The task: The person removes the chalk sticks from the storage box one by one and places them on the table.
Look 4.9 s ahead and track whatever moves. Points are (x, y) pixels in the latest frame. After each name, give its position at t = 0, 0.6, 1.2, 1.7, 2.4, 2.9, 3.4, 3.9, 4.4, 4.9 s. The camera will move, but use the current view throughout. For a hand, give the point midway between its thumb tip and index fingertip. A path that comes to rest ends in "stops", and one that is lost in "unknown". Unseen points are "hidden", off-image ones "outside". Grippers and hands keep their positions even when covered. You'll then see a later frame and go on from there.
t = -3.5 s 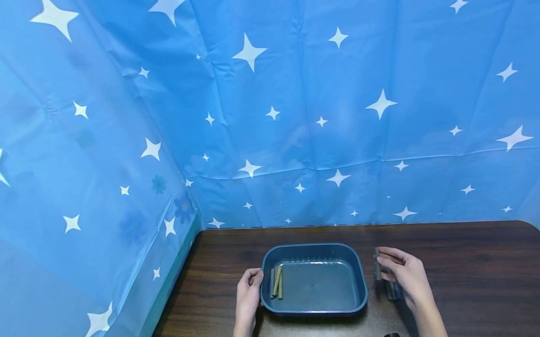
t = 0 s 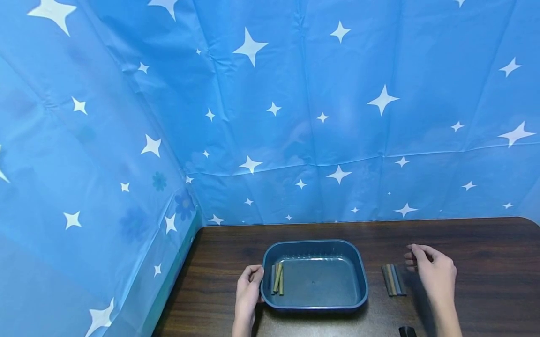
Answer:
right hand: (399, 239) (399, 240) (385, 238) (353, 237) (358, 237) (356, 239) (323, 242) (279, 259) (271, 262) (271, 261)

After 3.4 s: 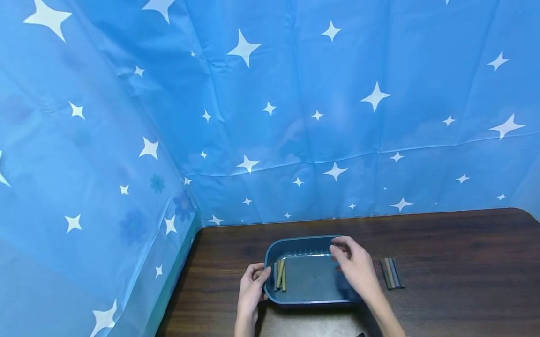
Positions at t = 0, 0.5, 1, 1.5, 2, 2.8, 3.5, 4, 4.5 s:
yellow chalk stick: (280, 274) (280, 274) (282, 271) (281, 270) (279, 275) (312, 255) (352, 249) (387, 250) (404, 261)
right hand: (321, 238) (279, 257) (271, 260) (270, 259) (273, 260) (302, 242) (341, 240) (373, 240) (389, 250)

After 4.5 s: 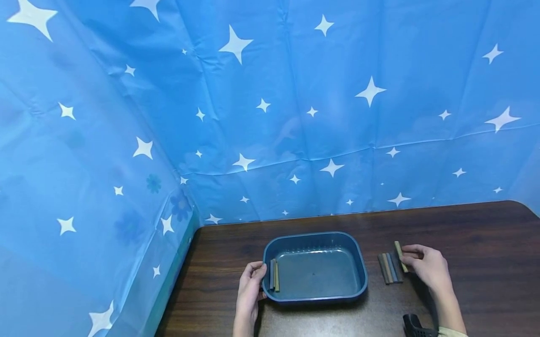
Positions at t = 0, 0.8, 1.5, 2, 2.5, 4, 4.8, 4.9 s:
right hand: (387, 245) (387, 248) (367, 229) (336, 232) (307, 239) (266, 254) stops

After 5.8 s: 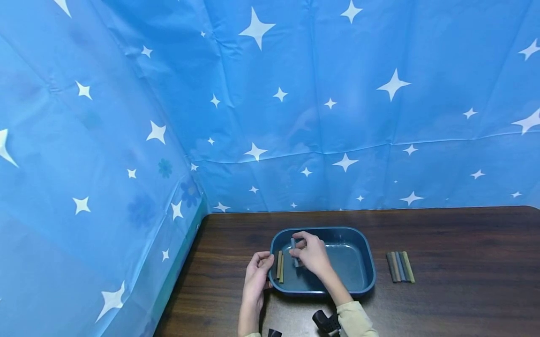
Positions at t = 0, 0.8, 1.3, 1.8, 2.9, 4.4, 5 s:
blue chalk stick: (294, 252) (337, 242) (367, 243) (388, 243) (416, 256) (413, 266) (413, 266)
right hand: (284, 237) (324, 226) (352, 228) (372, 229) (401, 244) (399, 234) (368, 228)

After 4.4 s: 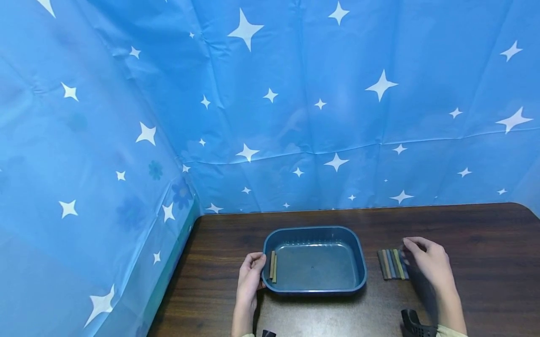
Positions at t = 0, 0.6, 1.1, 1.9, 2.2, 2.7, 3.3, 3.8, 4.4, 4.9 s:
brown chalk stick: (273, 265) (273, 265) (273, 265) (273, 265) (273, 265) (273, 265) (273, 265) (274, 265) (277, 261) (293, 244)
olive yellow chalk stick: (275, 268) (275, 268) (275, 268) (275, 268) (275, 268) (275, 268) (275, 268) (274, 275) (280, 271) (298, 267)
right hand: (390, 233) (359, 226) (323, 229) (293, 246) (286, 249) (279, 249) (268, 251) (267, 252) (268, 250) (285, 233)

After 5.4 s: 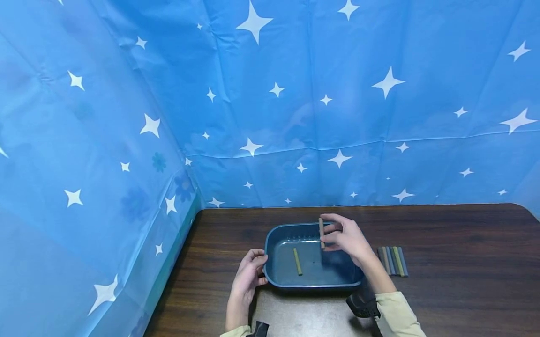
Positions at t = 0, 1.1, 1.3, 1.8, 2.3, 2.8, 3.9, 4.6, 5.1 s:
brown chalk stick: (321, 233) (379, 242) (388, 244) (405, 255) (408, 262) (407, 261) hidden (406, 261) (406, 261)
right hand: (312, 221) (367, 230) (375, 233) (392, 242) (393, 246) (394, 246) (355, 225) (314, 234) (298, 245)

